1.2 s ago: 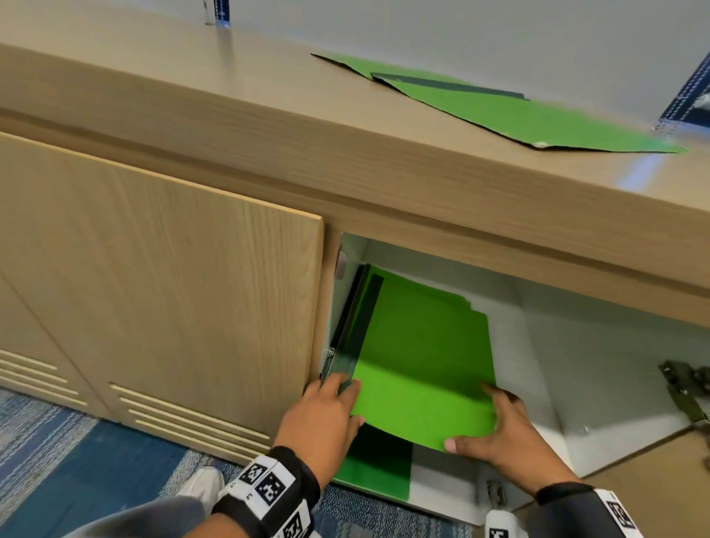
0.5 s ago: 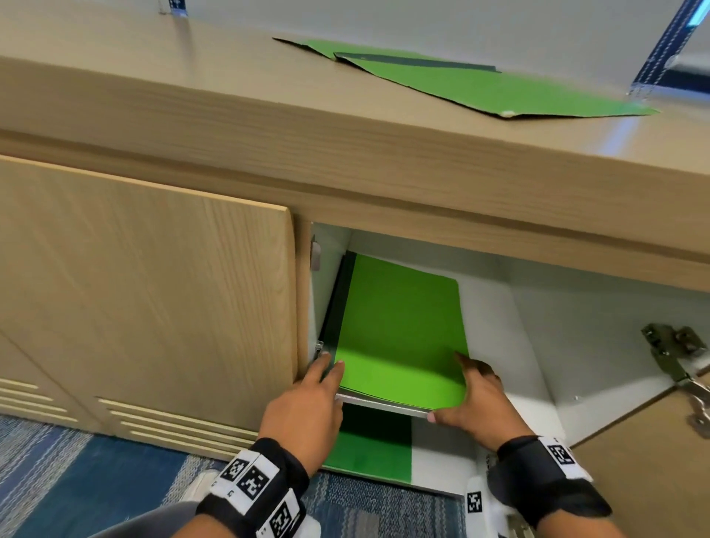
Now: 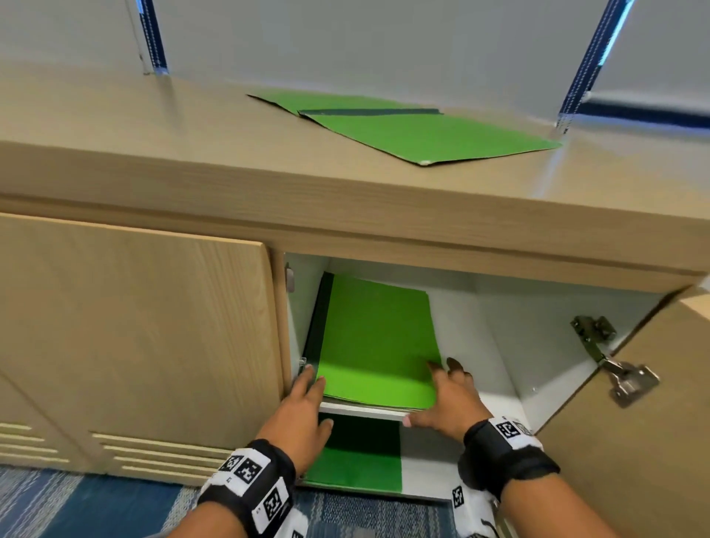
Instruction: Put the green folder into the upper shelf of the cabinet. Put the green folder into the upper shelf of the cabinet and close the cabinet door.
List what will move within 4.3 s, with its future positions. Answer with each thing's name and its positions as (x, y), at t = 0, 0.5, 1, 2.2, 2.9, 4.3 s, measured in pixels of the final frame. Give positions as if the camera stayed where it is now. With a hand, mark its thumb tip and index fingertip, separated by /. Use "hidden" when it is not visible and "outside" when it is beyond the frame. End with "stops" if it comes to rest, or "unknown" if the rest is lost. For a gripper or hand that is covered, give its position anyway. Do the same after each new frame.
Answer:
pair of green folders with dark spines: (408, 129) (408, 129) (408, 129) outside (435, 233) (382, 371)
left hand: (332, 413)/(324, 368) (370, 312)/(375, 250) (456, 211)/(428, 141) outside (286, 300)/(300, 283) (325, 376)/(310, 366)
right hand: (400, 417)/(426, 359) (438, 313)/(442, 262) (475, 217)/(483, 189) outside (535, 320)/(530, 265) (423, 465)/(431, 385)

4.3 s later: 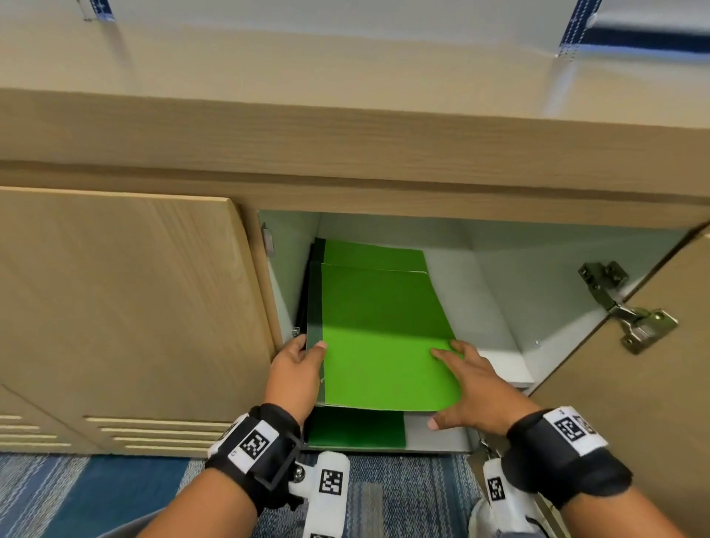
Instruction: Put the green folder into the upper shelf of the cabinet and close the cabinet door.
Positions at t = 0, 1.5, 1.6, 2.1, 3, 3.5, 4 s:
wooden cabinet door: (649, 410) outside outside outside (429, 480) (444, 462) (454, 442)
left hand: (320, 346)/(303, 336) (386, 408)/(382, 322) (380, 388)/(378, 298) (439, 233)/(373, 82) (405, 326)/(355, 116) (354, 244)/(353, 87) (292, 229)/(347, 120)
right hand: (427, 427)/(432, 346) outside outside outside (602, 349)/(586, 331) (497, 224)/(479, 84) (496, 220)/(460, 115)

